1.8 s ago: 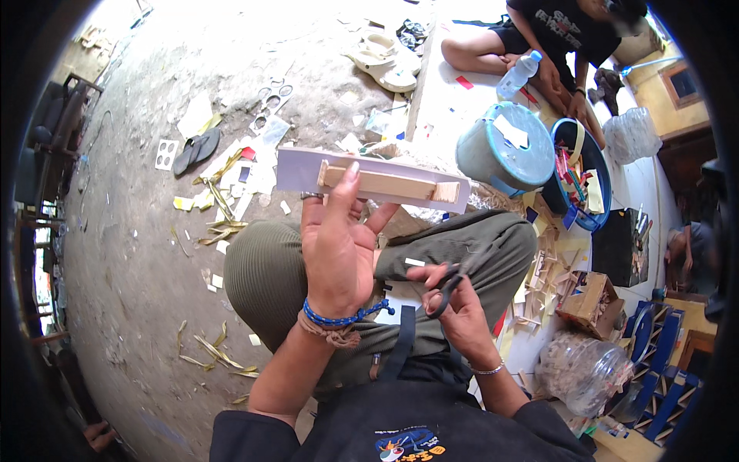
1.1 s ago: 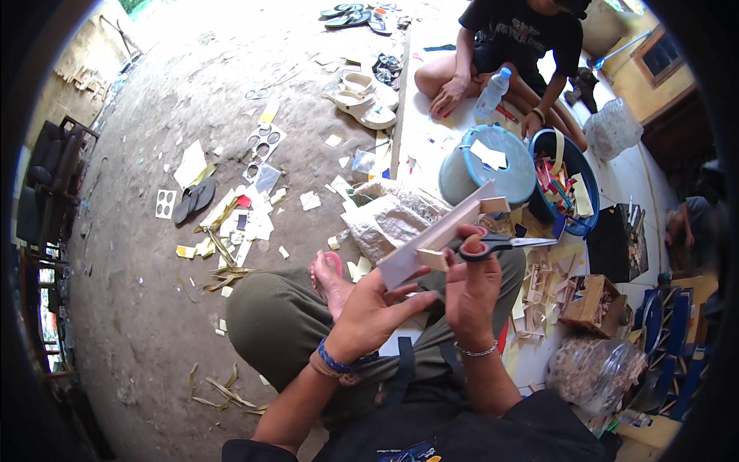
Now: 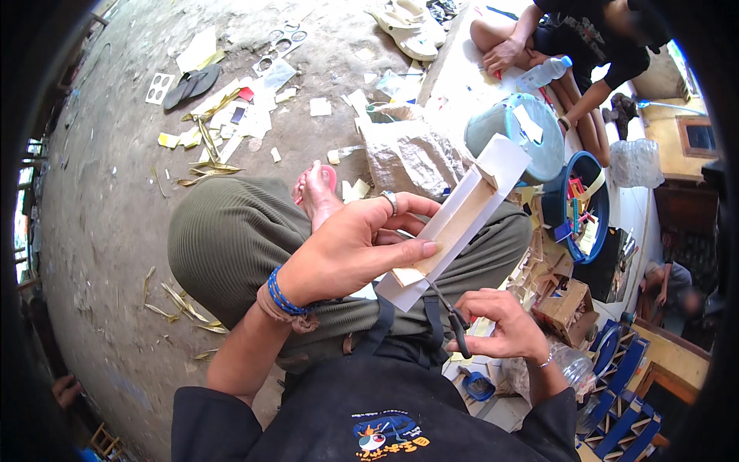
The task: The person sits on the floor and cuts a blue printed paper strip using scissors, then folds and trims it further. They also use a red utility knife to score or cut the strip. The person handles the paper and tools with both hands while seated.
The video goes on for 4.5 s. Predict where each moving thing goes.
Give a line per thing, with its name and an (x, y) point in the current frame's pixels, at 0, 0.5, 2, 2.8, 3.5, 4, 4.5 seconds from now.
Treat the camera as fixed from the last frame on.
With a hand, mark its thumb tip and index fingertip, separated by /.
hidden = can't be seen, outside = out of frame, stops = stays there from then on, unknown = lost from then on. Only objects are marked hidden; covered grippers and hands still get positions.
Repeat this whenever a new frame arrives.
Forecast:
wooden frame with blue printed paper strip: (455, 222) (451, 230) (446, 223) (461, 224) (475, 228) (482, 229) (460, 209)
left hand: (432, 251)/(437, 214) (431, 254)/(439, 222) (445, 236)/(444, 216) (460, 229)/(459, 215) (474, 240)/(472, 223) (479, 241)/(475, 224) (475, 230)/(461, 208)
right hand: (455, 346)/(474, 328) (460, 345)/(478, 331) (449, 320)/(449, 317) (471, 249)/(461, 227) (474, 255)/(475, 227) (477, 246)/(474, 229) (458, 245)/(462, 235)

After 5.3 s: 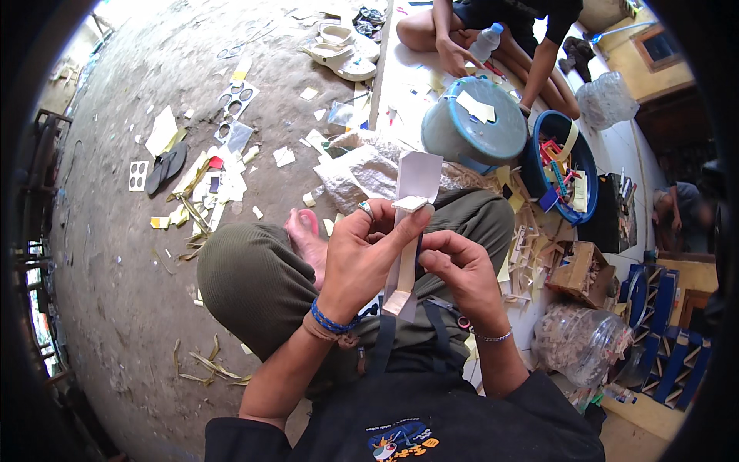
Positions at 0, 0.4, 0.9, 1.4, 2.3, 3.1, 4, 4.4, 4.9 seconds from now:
wooden frame with blue printed paper strip: (409, 237) (409, 236) (422, 216) (414, 211) (423, 229) (421, 204) (443, 224) (435, 237) (399, 195)
left hand: (421, 215)/(413, 222) (422, 215)/(413, 218) (437, 244)/(427, 225) (426, 231)/(423, 222) (421, 226)/(423, 211) (415, 219)/(410, 197) (418, 246)/(426, 221) (428, 255)/(421, 215) (392, 214)/(381, 182)
right hand: (423, 258)/(414, 244) (409, 285)/(400, 274) (419, 262)/(414, 253) (420, 254)/(414, 250) (420, 254)/(417, 255) (412, 257)/(403, 246) (421, 255)/(413, 241) (429, 275)/(409, 270) (397, 199)/(378, 196)

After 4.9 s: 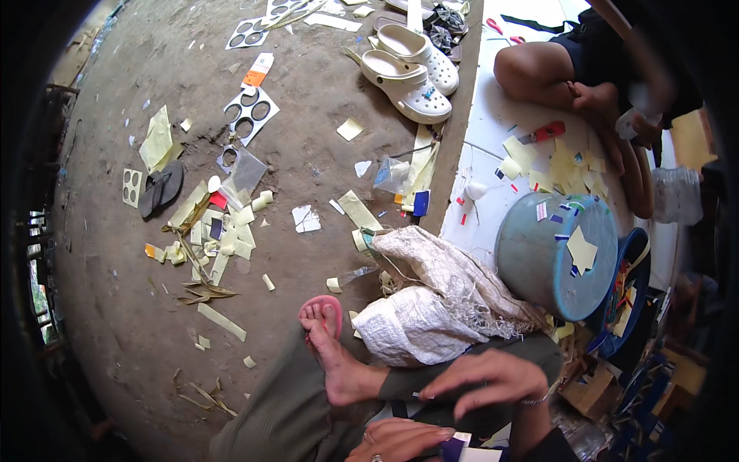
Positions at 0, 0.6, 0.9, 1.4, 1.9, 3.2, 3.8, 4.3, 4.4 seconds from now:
wooden frame with blue printed paper strip: (462, 448) outside outside outside outside hidden outside (483, 449) (465, 458)
small blue paper piece: (421, 203) (424, 209) (430, 212) (512, 392) (564, 327) (491, 276) (424, 318) stops
left hand: (447, 457)/(447, 431) outside outside outside outside outside outside (469, 458)/(476, 447) outside/(467, 450)
right hand: (455, 405)/(434, 389) (423, 199)/(427, 193) (443, 202)/(444, 196) (529, 386)/(537, 397) (569, 328)/(573, 320) (516, 276)/(520, 269) (425, 307)/(435, 285) (446, 293)/(457, 287) (456, 315)/(457, 309)

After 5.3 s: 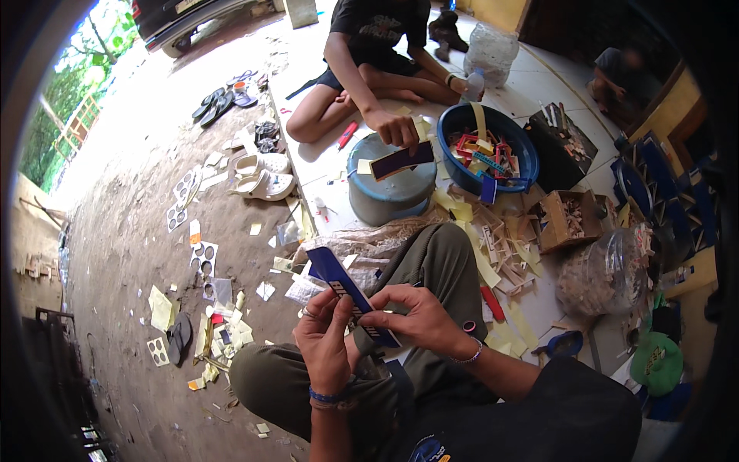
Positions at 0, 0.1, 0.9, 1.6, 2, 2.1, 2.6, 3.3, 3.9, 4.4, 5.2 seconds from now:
wooden frame with blue printed paper strip: (352, 297) (351, 298) (356, 313) (349, 308) (347, 310) (348, 311) (349, 313) (360, 317) (401, 316) (408, 320) (391, 323)
left hand: (345, 303)/(339, 289) (341, 302)/(335, 287) (338, 315)/(347, 302) (350, 311)/(349, 296) (338, 306)/(340, 291) (339, 307)/(343, 293) (338, 304)/(347, 295) (353, 317)/(356, 299) (396, 329)/(395, 308) (405, 332)/(402, 311) (389, 335)/(384, 311)
right hand: (367, 320)/(365, 315) (364, 320)/(361, 315) (369, 341)/(366, 343) (362, 332)/(372, 328) (362, 333)/(372, 329) (361, 333)/(369, 330) (357, 336)/(358, 339) (367, 334)/(361, 331) (420, 314)/(396, 299) (421, 312)/(405, 309) (423, 320)/(410, 305)

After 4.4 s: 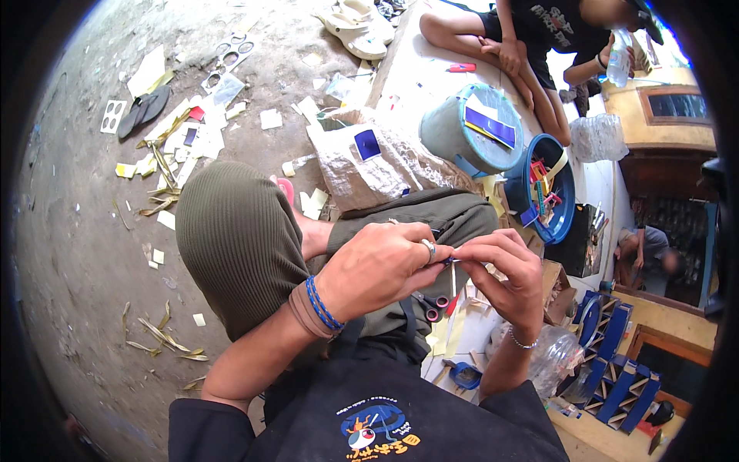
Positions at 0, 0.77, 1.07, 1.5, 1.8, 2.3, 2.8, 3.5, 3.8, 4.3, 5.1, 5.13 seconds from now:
wooden frame with blue printed paper strip: (448, 262) (452, 256) (444, 256) (436, 231) (428, 212) (424, 231) (413, 223) (444, 290) (428, 286) (403, 212) (389, 205) (388, 203)
left hand: (434, 271)/(448, 251) (441, 267)/(470, 242) (437, 274)/(471, 252) (440, 267)/(469, 255) (438, 269)/(464, 260) (430, 241)/(447, 232) (405, 220)/(432, 205) (413, 219)/(415, 221) (416, 213)/(433, 254) (410, 219)/(406, 212) (394, 212)/(382, 218) (393, 210)/(381, 215)
right hand: (463, 265)/(460, 252) (471, 275)/(485, 255) (469, 271)/(479, 260) (463, 284)/(467, 279) (457, 280)/(468, 283) (425, 285)/(443, 278) (403, 272)/(423, 240) (463, 237)/(451, 226) (458, 263)/(448, 249) (445, 220)/(425, 213) (406, 224)/(397, 219) (404, 225)/(395, 220)

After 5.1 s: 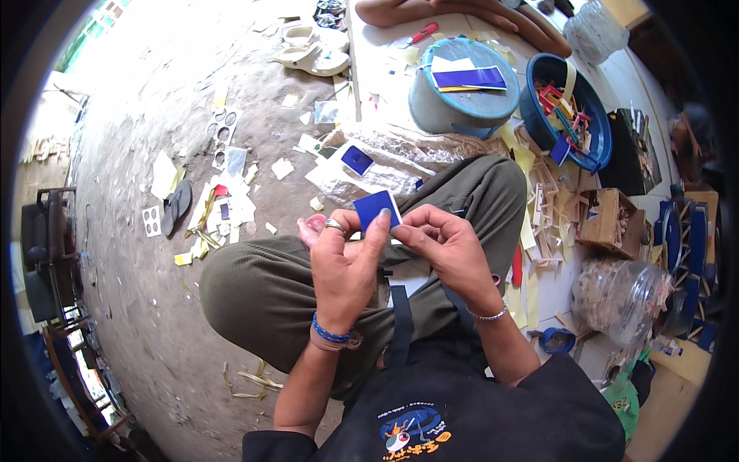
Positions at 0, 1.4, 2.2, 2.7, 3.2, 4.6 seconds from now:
wooden frame with blue printed paper strip: (378, 215) (366, 213) (338, 220) (338, 223) (336, 223) (331, 216)
black-handled scissors: (494, 280) (490, 270) (382, 266) (383, 263) (382, 262) (464, 214)
left hand: (381, 221)/(376, 229) (352, 217)/(363, 202) (337, 246)/(336, 225) (343, 244)/(330, 229) (340, 243)/(330, 229) (321, 238)/(324, 213)
right hand: (399, 230)/(395, 226) (488, 281)/(488, 274) (377, 310)/(395, 278) (381, 308)/(395, 280) (382, 309)/(393, 280) (451, 239)/(469, 226)

